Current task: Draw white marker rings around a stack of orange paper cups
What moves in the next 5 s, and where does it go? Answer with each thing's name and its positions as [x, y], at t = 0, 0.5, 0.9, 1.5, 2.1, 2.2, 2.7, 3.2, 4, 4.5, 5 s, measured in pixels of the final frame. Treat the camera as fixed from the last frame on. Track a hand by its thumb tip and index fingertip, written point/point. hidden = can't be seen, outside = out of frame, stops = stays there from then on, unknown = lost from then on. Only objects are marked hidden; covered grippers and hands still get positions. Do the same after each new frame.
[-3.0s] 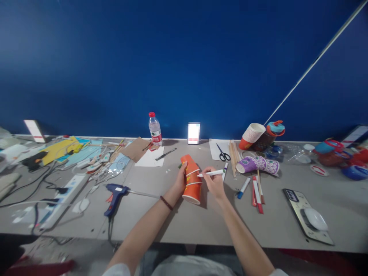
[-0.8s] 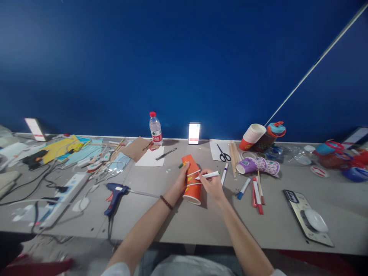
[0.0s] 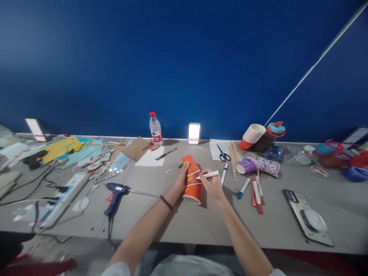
white marker with green tip: [208, 175] [211, 171] [206, 173] [208, 171] [215, 170] [214, 171] [208, 175] stops
right hand: [201, 176]/[200, 178] [205, 169]/[203, 169] [196, 176]/[200, 165] [197, 174]/[203, 163] [210, 166]/[207, 160] [210, 167]/[205, 162] [200, 173]/[198, 172] stops

